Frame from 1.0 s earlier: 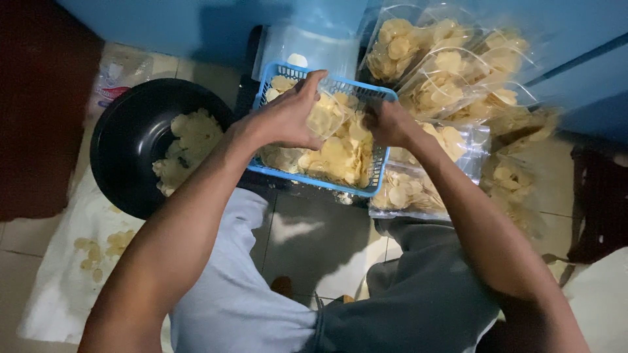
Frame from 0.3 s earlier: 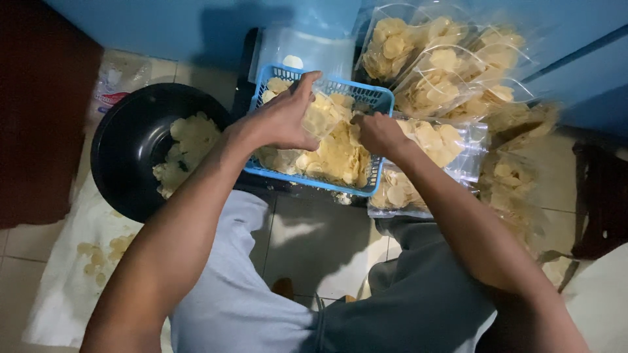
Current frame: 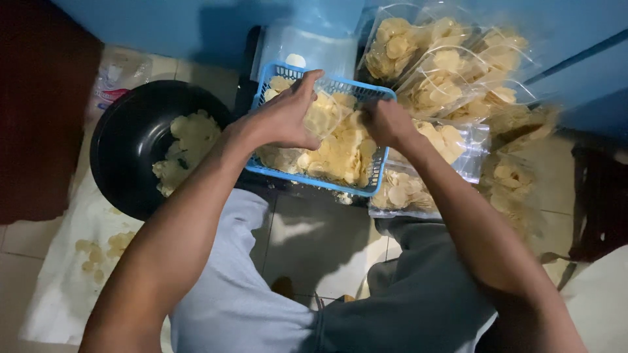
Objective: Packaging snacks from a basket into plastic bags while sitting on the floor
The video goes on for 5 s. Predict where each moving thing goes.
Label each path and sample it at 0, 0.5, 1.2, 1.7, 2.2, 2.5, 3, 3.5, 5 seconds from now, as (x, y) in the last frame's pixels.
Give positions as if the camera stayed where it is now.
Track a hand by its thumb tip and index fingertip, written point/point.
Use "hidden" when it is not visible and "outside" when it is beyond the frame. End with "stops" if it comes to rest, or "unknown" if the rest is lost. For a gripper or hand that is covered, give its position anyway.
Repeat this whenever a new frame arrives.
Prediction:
clear plastic bag partly filled with chips: (318, 120) (317, 122) (318, 123) (320, 123) (318, 124) (318, 124) (317, 122) (318, 130) (305, 111)
handful of round yellow chips: hidden hidden hidden hidden hidden (342, 138) (370, 85) (331, 117) hidden
left hand: (312, 147)/(320, 76) (314, 146)/(322, 75) (314, 149)/(325, 81) (316, 149)/(326, 79) (316, 151)/(325, 79) (316, 148)/(327, 79) (315, 151)/(323, 76) (323, 150)/(331, 74) (311, 131)/(307, 51)
right hand: (362, 123)/(368, 122) (369, 142)/(372, 145) (355, 141)/(365, 138) (344, 137)/(350, 124) (344, 151)/(334, 138) (339, 146)/(336, 137) (363, 94)/(368, 80) (334, 100)/(323, 110) (360, 124)/(354, 103)

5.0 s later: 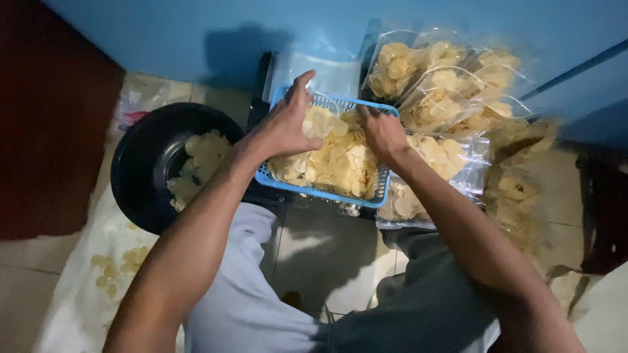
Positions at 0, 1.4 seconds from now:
left hand: (320, 145)/(316, 73) (323, 155)/(322, 84)
right hand: (365, 139)/(359, 120) (361, 151)/(364, 150)

